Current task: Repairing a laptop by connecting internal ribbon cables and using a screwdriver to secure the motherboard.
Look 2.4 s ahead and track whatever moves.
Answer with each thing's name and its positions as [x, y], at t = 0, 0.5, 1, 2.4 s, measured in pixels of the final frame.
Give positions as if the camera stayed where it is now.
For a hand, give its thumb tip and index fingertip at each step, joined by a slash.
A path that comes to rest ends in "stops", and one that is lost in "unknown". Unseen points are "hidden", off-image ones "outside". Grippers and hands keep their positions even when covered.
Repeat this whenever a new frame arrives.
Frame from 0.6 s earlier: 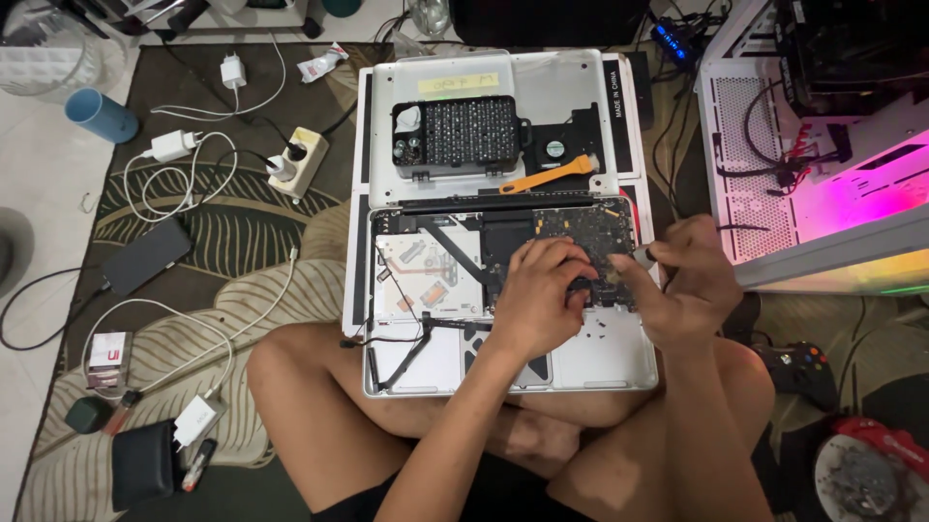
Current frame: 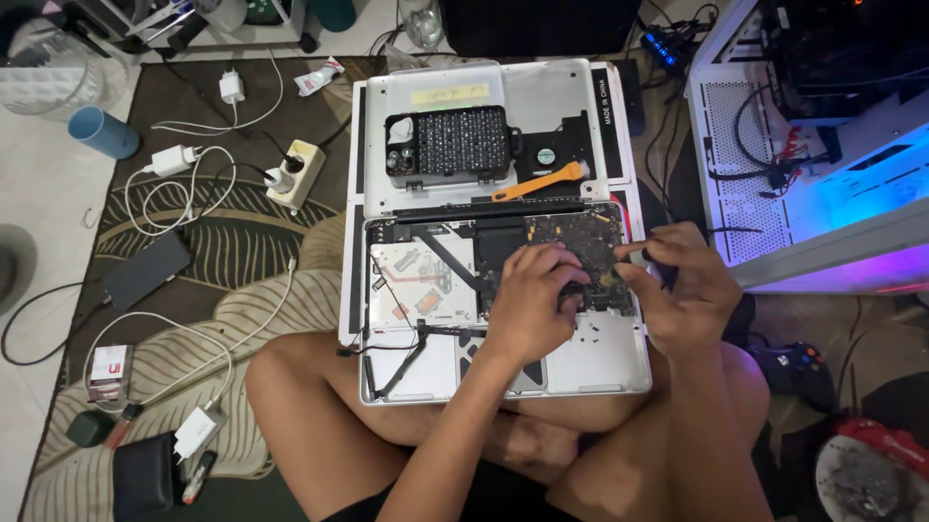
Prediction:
small silver precision screwdriver: [633, 258] [630, 261] [626, 261] [604, 269]
right hand: [614, 270]/[645, 255] [609, 266]/[640, 251] [609, 269]/[635, 255] [583, 274]/[607, 266]

